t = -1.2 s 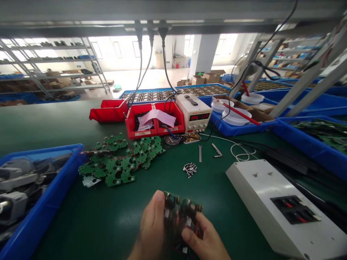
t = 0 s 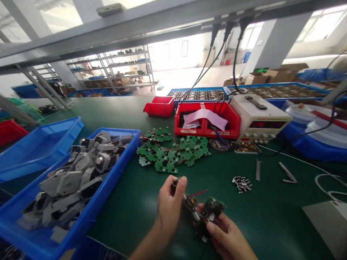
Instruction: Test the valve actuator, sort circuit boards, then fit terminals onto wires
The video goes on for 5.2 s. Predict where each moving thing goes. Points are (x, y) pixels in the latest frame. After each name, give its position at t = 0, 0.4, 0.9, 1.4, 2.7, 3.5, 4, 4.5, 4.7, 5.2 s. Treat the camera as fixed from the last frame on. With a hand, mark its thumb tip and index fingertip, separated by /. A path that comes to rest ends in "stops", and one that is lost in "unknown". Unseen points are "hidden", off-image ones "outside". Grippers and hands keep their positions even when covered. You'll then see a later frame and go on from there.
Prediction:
green circuit board panel: (200, 211) (198, 212) (164, 205) (173, 203) (154, 209) stops
green circuit board panel: (167, 160) (167, 160) (167, 160) (167, 160) (167, 160) (187, 177) (188, 181) (183, 189) (183, 191) (181, 192)
left hand: (186, 179)/(183, 193) (181, 180)/(179, 197) (149, 177)/(149, 193) (172, 185)/(170, 193) (157, 167)/(156, 159) (186, 176)/(187, 169) (187, 171)/(183, 173) (182, 179)/(182, 166) (190, 181)/(191, 177) (179, 152)/(175, 150)
right hand: (206, 219)/(197, 208) (195, 215)/(193, 207) (162, 211)/(159, 204) (165, 213)/(165, 196) (173, 197)/(168, 186) (186, 183)/(187, 175) (184, 189)/(188, 174) (180, 193)/(182, 178) (182, 188)/(184, 176) (177, 196)/(179, 178)

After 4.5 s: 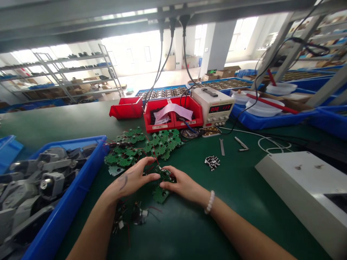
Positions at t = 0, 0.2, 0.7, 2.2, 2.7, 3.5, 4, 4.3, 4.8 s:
green circuit board panel: (162, 183) (162, 185) (159, 186) (168, 193) (168, 193) (168, 193) hidden hidden hidden
green circuit board panel: (162, 144) (162, 144) (162, 144) (174, 158) (174, 158) (162, 177) hidden hidden hidden
left hand: (159, 174)/(158, 161) (167, 173)/(168, 170) (152, 147)/(149, 147) (168, 161)/(167, 159) (166, 161)/(166, 160) (150, 149)/(154, 148) (164, 154)/(164, 155) (163, 155)/(161, 157) (166, 158)/(160, 157)
right hand: (159, 188)/(160, 173) (161, 183)/(161, 171) (157, 193)/(156, 174) (174, 162)/(173, 155) (172, 161)/(170, 156) (175, 157)/(175, 162) (164, 151)/(162, 147) (167, 153)/(163, 150) (165, 153)/(166, 150)

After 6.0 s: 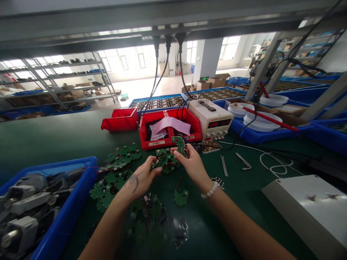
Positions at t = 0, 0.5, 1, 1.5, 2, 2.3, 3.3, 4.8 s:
green circuit board panel: (169, 157) (168, 157) (163, 167) (163, 174) (164, 183) hidden hidden hidden
green circuit board panel: hidden hidden (168, 156) (168, 156) (167, 156) (159, 156) (166, 163) (165, 184)
left hand: (162, 166)/(159, 163) (163, 170)/(164, 170) (159, 184)/(157, 164) (161, 166)/(161, 170) (159, 159)/(157, 155) (159, 156)/(159, 156) (157, 164)/(163, 162) (155, 153)/(155, 158)
right hand: (172, 152)/(174, 150) (169, 155)/(168, 155) (162, 176)/(162, 176) (161, 178)/(160, 182) (174, 159)/(176, 152) (167, 161)/(166, 151) (164, 165)/(160, 161) (171, 161)/(176, 162)

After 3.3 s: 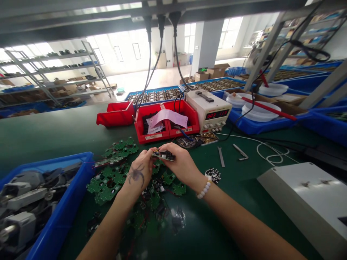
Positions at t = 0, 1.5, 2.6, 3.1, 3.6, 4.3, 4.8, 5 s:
green circuit board panel: (163, 155) (163, 176) hidden hidden hidden hidden hidden hidden
green circuit board panel: hidden (162, 151) (164, 148) (166, 149) (167, 151) (160, 172) (160, 158) (159, 168)
left hand: (154, 157)/(160, 155) (151, 146)/(152, 151) (162, 156)/(161, 148) unknown
right hand: (161, 157)/(157, 153) (169, 154)/(173, 154) (161, 150)/(165, 146) unknown

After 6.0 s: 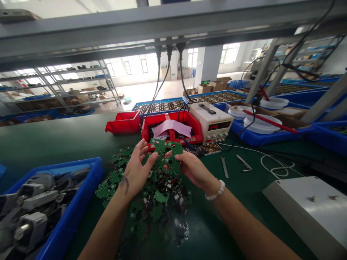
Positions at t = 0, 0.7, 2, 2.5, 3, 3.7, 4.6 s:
green circuit board panel: (167, 157) (165, 160) (166, 164) hidden hidden hidden hidden
green circuit board panel: (113, 182) (113, 182) (113, 182) (113, 182) (132, 163) (157, 162) (160, 161)
left hand: (159, 154)/(151, 141) (161, 156)/(162, 158) (164, 162)/(161, 159) (124, 174)/(118, 170) (129, 152)/(120, 159) (158, 157)/(157, 153) (159, 158)/(157, 155)
right hand: (172, 156)/(166, 154) (166, 160)/(171, 159) (167, 165)/(167, 164) (159, 192)/(157, 172) (158, 172)/(159, 159) (159, 169)/(157, 164) (160, 172)/(163, 171)

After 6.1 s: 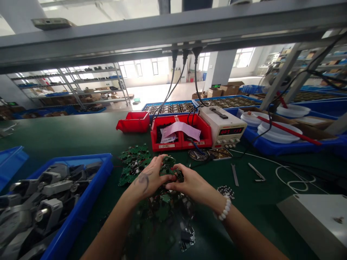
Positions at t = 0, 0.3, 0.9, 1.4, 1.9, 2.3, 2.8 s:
green circuit board panel: (169, 169) (165, 180) hidden hidden hidden hidden hidden
green circuit board panel: (132, 172) (132, 172) (139, 167) (144, 163) (181, 161) (182, 161) (183, 158)
left hand: (171, 173)/(168, 160) (143, 165)/(131, 159) unknown
right hand: (165, 187)/(168, 172) (168, 180)/(171, 166) (168, 174)/(168, 169) (167, 174)/(167, 170) (176, 160)/(172, 157) (176, 161)/(175, 155) (181, 153)/(180, 158)

